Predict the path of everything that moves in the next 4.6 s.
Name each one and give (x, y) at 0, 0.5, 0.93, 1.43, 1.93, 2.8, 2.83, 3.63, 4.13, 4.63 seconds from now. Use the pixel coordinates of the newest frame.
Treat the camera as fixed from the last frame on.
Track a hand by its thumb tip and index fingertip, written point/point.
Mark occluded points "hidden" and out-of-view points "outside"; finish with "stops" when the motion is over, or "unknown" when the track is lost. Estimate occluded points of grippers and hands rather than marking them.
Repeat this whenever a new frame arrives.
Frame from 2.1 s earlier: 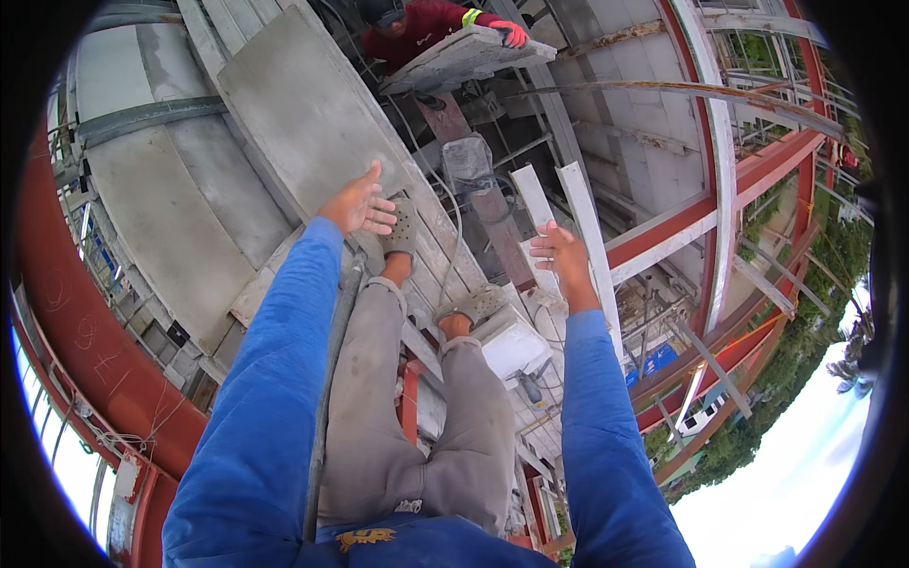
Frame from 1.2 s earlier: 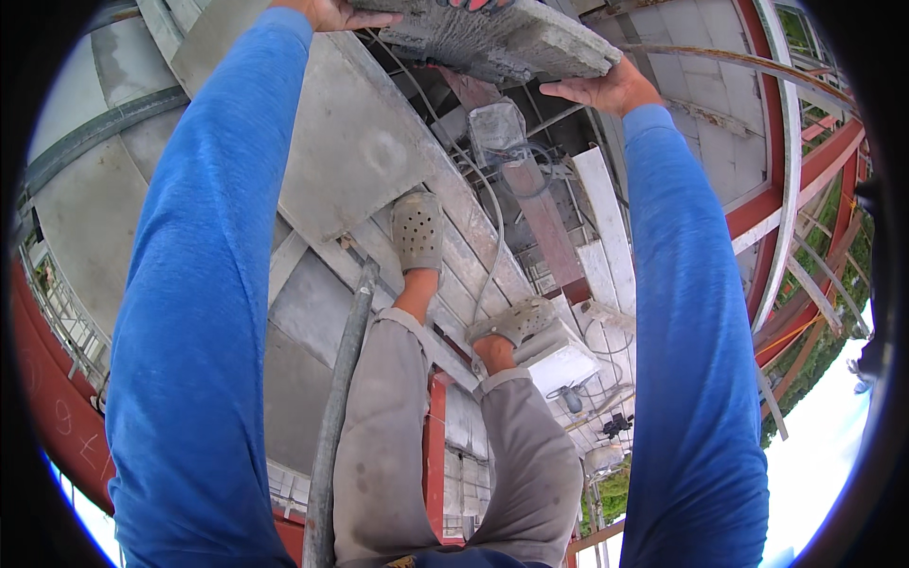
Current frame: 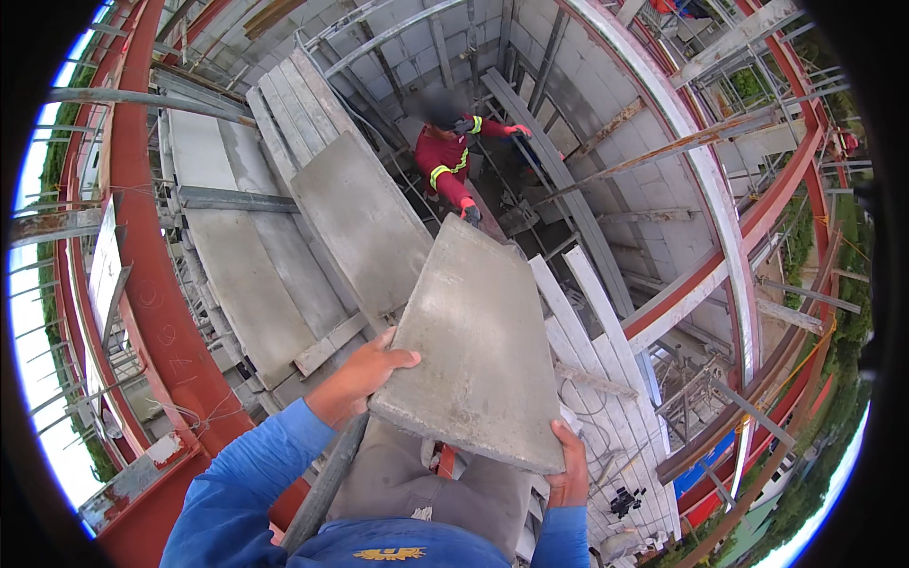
long grey concrete slab: (476, 341) (398, 390) (303, 312) (276, 244) (291, 259) (347, 269) (346, 267) (359, 236) stops
left hand: (421, 358)/(418, 337) (330, 397)/(346, 392) (259, 346)/(278, 347) (247, 291)/(265, 291) (278, 322)/(295, 321) (347, 359)/(359, 361) (347, 353)/(358, 354) (351, 301)/(364, 310) (355, 300)/(366, 308) (379, 340)/(379, 343)
right hand: (554, 424)/(543, 409) (534, 434)/(522, 430) (412, 295)/(416, 301) (346, 205)/(353, 212) (365, 241)/(378, 242) (433, 317)/(442, 321) (432, 308)/(440, 313) (436, 270)/(442, 286) (414, 290)/(421, 302) (415, 291)/(420, 302)

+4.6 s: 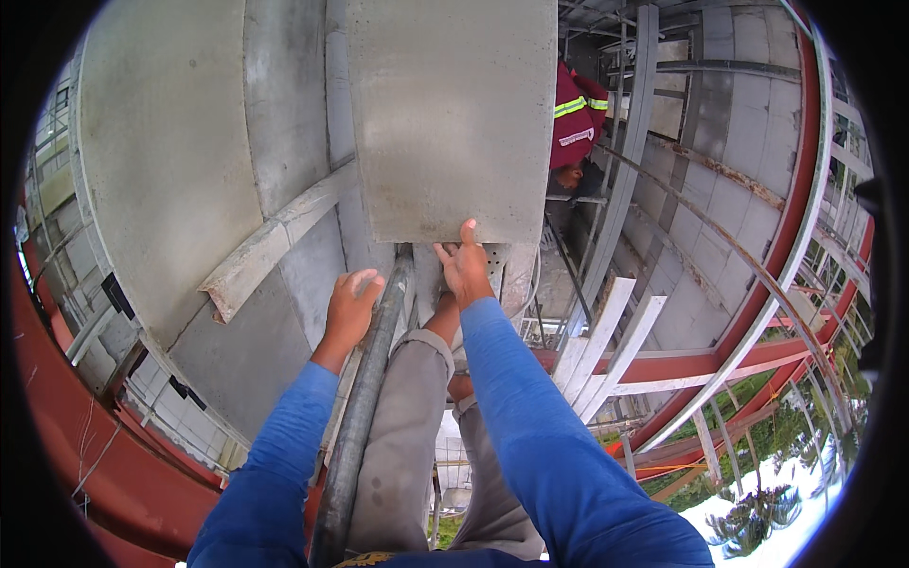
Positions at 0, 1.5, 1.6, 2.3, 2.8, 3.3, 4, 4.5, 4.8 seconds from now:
long grey concrete slab: (454, 85) (436, 58) stops
left hand: (380, 279)/(373, 272) (405, 448)/(407, 424) (410, 447)/(410, 423) (409, 435)/(401, 417) (406, 438)/(399, 417) (413, 442)/(404, 419) (406, 437)/(399, 413) (417, 437)/(413, 412) (427, 435)/(424, 410)
right hand: (472, 218)/(459, 224) (431, 504)/(458, 500) (427, 502)/(451, 498) (415, 494)/(432, 490) (420, 495)/(437, 491) (421, 494)/(438, 491) (420, 497)/(433, 493) stops

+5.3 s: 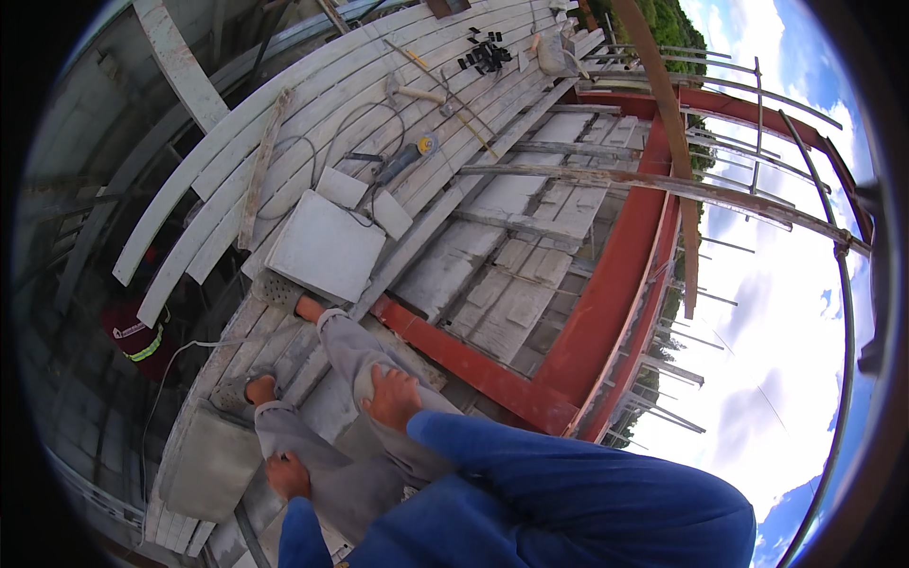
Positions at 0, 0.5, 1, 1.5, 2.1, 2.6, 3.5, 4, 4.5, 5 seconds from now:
left hand: (288, 454)/(280, 456) (292, 455)/(287, 458) (309, 454)/(304, 456) (311, 454)/(308, 453) (313, 453)/(309, 451) (313, 453)/(309, 451) (309, 455)/(304, 453) (306, 458)/(304, 456) (308, 462)/(306, 458) (311, 461)/(311, 458)
right hand: (366, 400)/(380, 366) (367, 400)/(381, 364) (371, 394)/(381, 355) (365, 393)/(372, 354) (363, 393)/(369, 354) (367, 387)/(373, 350) (363, 385)/(371, 347) (353, 380)/(360, 343) (344, 384)/(345, 346) (344, 388)/(347, 356)

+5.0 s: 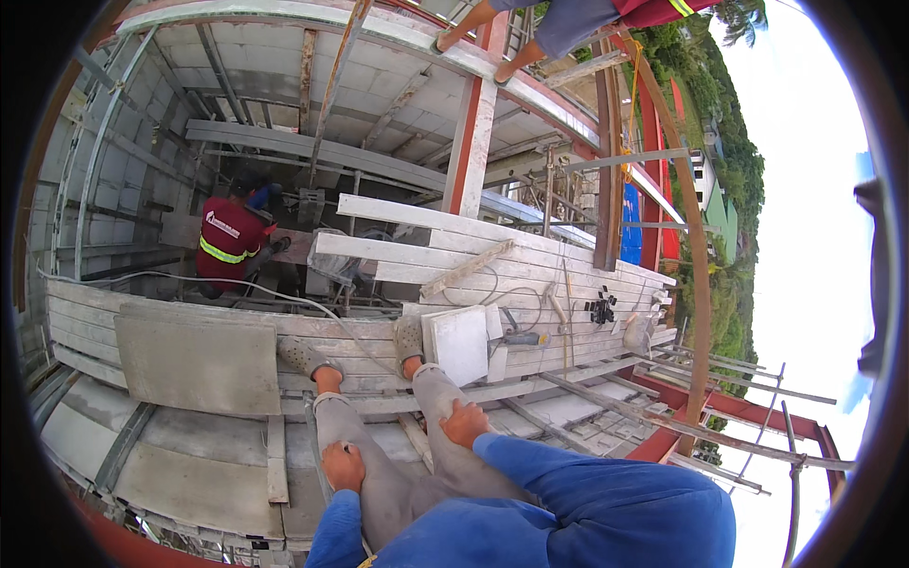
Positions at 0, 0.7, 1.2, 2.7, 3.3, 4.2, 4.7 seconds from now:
short grey concrete slab: hidden hidden hidden (223, 243) (223, 243) (280, 294) (320, 332)
left hand: (353, 447)/(348, 446) (350, 448)/(345, 449) (353, 447)/(347, 448) (281, 375)/(289, 378) (168, 298)/(188, 312) (232, 271)/(231, 277) (263, 338)/(264, 339)
right hand: (442, 420)/(461, 404) (440, 439)/(458, 425) (441, 438)/(461, 426) (386, 354)/(389, 356) (308, 218)/(322, 236) (309, 283)/(313, 298) (366, 342)/(383, 336)

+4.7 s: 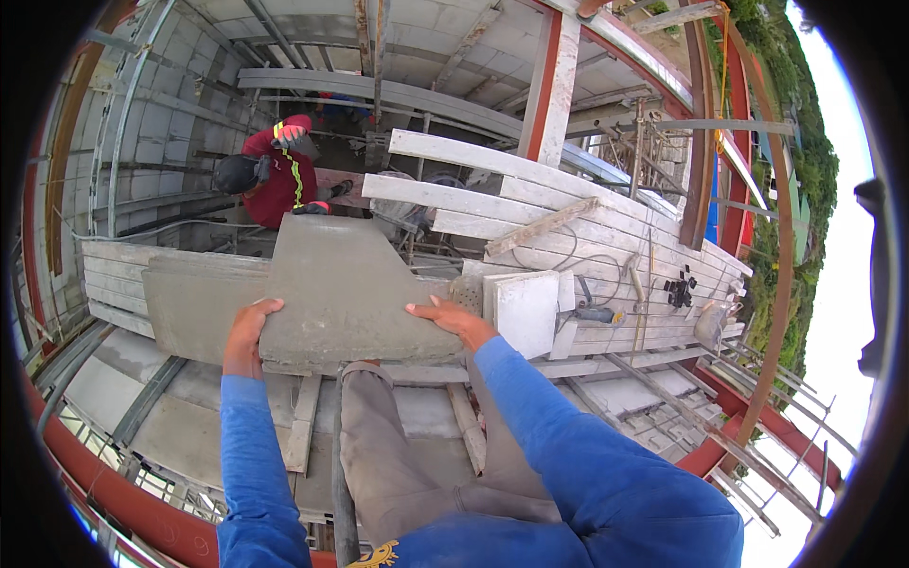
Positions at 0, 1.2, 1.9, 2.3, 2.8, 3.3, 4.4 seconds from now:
short grey concrete slab: (348, 295) (429, 476) (490, 471) (593, 426) (607, 419) (635, 433) (647, 428)
left hand: (276, 303)/(281, 302) (332, 505)/(341, 488) (375, 493)/(365, 474) (567, 398)/(544, 393) (595, 376)/(576, 373) (659, 409)/(650, 381) (664, 437)/(681, 402)
right hand: (406, 310)/(432, 300) (524, 495)/(536, 445) (546, 495)/(522, 465) (595, 475)/(572, 459) (609, 469)/(582, 458) (612, 457)/(591, 457) (621, 435)/(601, 433)

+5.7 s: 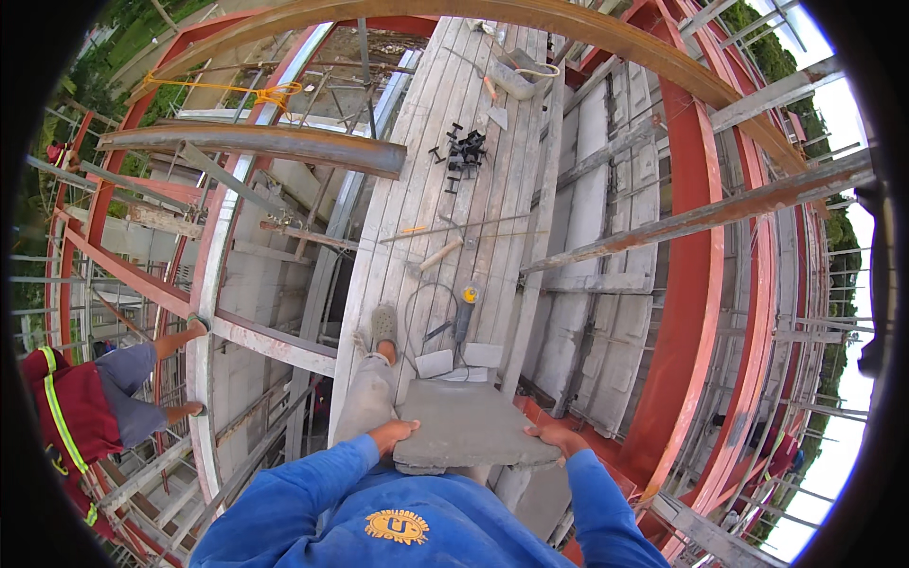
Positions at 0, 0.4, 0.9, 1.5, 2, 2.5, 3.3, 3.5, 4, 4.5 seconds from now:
short grey concrete slab: (466, 423) (413, 349) (357, 305) (429, 207) (488, 103) (480, 120) (461, 158) (457, 171) (453, 193) (454, 196)
left hand: (420, 421)/(421, 431) (361, 363)/(363, 377) (306, 350)/(317, 361) (369, 242)/(374, 262) (450, 98)/(441, 115) (445, 112)/(433, 128) (405, 175)/(408, 195) (396, 194)/(401, 212) (394, 213)/(400, 226) (397, 218)/(397, 234)
right hand: (523, 427)/(524, 427) (479, 360)/(485, 372) (389, 262)/(403, 273) (469, 167)/(476, 187) (539, 107)/(540, 125) (523, 133)/(527, 152) (495, 197)/(491, 213) (487, 209)/(489, 229) (478, 223)/(482, 238) (477, 224)/(481, 237)

